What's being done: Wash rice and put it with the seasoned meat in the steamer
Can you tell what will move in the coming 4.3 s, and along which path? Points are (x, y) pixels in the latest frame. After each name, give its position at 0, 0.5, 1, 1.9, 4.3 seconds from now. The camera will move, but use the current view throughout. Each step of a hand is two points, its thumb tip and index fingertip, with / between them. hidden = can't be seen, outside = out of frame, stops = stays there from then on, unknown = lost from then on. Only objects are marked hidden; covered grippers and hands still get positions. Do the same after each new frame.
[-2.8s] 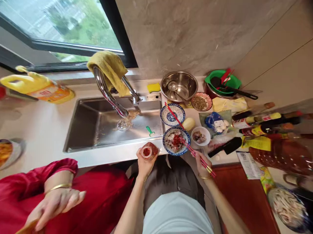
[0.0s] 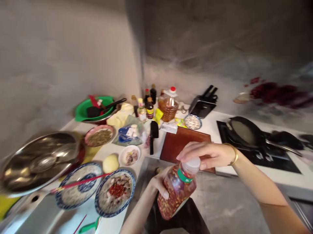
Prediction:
white bottle cap: (192, 164) outside hidden outside outside
right hand: (203, 172)/(183, 163) outside unknown

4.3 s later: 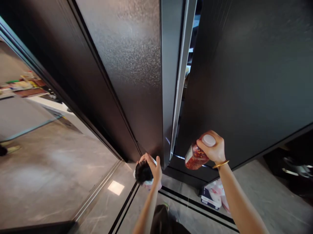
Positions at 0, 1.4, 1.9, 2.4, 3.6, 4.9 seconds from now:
chili sauce bottle: (198, 155) (191, 147) (197, 123) (193, 111) hidden hidden
white bottle cap: (209, 140) (199, 131) (206, 103) (196, 89) hidden hidden
dark refrigerator door: (144, 81) (145, 77) (137, 72) (130, 87) (104, 73) (106, 104)
left hand: (162, 154)/(149, 148) (170, 136)/(158, 130) (168, 140)/(150, 134) (168, 142)/(145, 137) (157, 143)/(133, 143) (109, 147)/(112, 142)
right hand: (198, 139)/(202, 140) (189, 133)/(193, 132) (195, 106)/(199, 105) (188, 91)/(191, 91) unknown

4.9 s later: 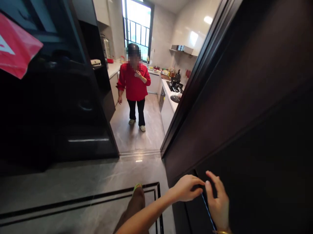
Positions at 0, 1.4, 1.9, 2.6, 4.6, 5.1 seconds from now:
black cabinet door: hidden (112, 40) (112, 40) (78, 39) (83, 85) (83, 85)
left hand: (204, 195)/(209, 190) (154, 76)/(155, 75) (122, 67)/(120, 66) (114, 67)/(112, 66) unknown
right hand: (208, 186)/(208, 175) (153, 81)/(153, 82) (135, 71)/(133, 73) (91, 64)/(85, 61) unknown

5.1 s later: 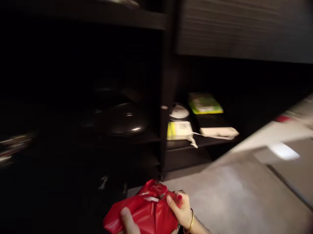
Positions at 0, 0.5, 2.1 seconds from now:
red plastic bag: (147, 209) outside (291, 113)
right hand: (167, 197)/(175, 210) outside (293, 113)/(290, 109)

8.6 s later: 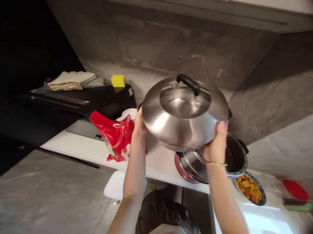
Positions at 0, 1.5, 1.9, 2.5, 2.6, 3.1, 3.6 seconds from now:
steel steamer lid with black handle: (185, 110) (160, 131) stops
tall steel steamer tier: (223, 158) (223, 158) (223, 158) (223, 158) (223, 158) (208, 150) (214, 151)

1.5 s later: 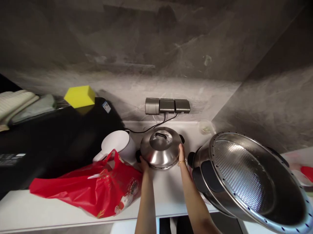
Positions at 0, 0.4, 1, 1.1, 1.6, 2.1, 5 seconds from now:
tall steel steamer tier: (249, 179) (249, 179) (249, 179) (249, 179) (235, 170) (253, 179) outside
right hand: (182, 146)/(181, 142) (182, 150)/(182, 146) (180, 173)/(178, 165) (185, 193)/(181, 188) (295, 166)/(278, 164) outside/(307, 176) (210, 182)/(212, 173)

